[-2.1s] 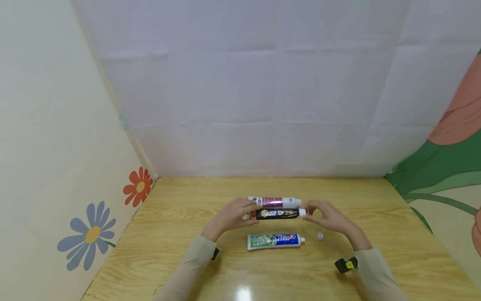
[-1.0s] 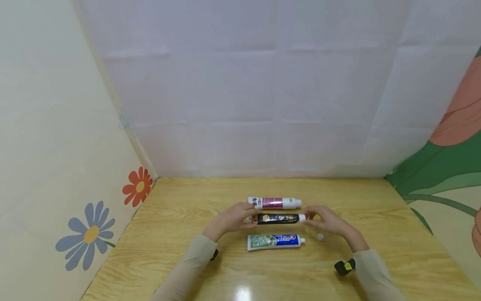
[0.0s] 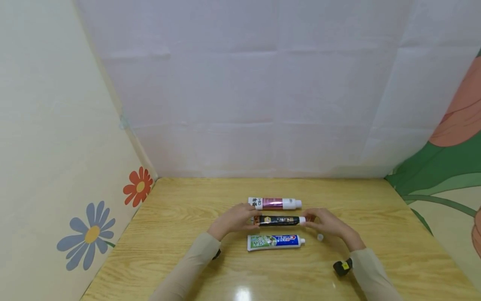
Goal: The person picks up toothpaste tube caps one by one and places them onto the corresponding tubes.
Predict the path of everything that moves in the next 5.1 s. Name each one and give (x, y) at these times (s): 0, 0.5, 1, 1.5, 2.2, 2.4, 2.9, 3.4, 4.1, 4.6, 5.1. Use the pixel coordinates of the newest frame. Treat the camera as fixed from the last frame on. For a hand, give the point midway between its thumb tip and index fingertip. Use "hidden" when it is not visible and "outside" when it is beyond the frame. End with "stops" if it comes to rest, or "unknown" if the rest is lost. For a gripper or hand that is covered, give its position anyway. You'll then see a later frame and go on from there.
left hand: (253, 222) (253, 223) (252, 224) (253, 224) (253, 224) (254, 223) (258, 227) (259, 234) (261, 243) stops
right hand: (292, 223) (293, 223) (293, 223) (293, 223) (295, 221) (296, 221) (301, 224) (305, 229) (309, 236) stops

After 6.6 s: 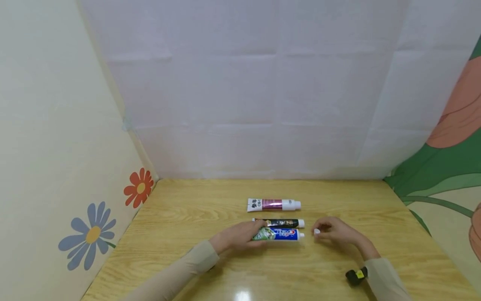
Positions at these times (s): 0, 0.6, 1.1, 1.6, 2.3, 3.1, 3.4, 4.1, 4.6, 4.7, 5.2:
blue and green toothpaste tube: (274, 234) (272, 229) (271, 225) (269, 220) (270, 215) (269, 208) (270, 206) (271, 202) stops
small white toothpaste cap: (316, 231) (315, 223) (313, 216) (313, 211) (314, 207) (313, 202) (312, 201) (309, 200) (306, 198) stops
left hand: (260, 234) (257, 229) (256, 226) (255, 221) (254, 215) (252, 210) (253, 208) (252, 204) stops
right hand: (306, 234) (303, 226) (301, 219) (301, 212) (304, 208) (302, 204) (302, 202) (299, 202) stops

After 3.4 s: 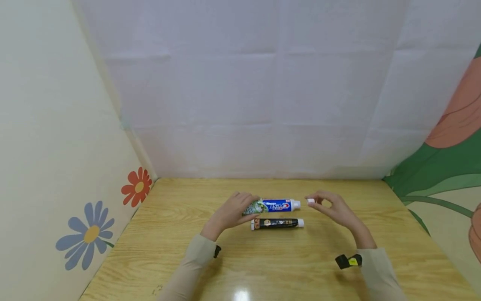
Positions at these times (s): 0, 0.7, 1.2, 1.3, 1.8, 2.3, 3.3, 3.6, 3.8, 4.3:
small white toothpaste cap: (311, 201) (307, 200) (305, 198) (304, 198) (304, 198) (302, 199) stops

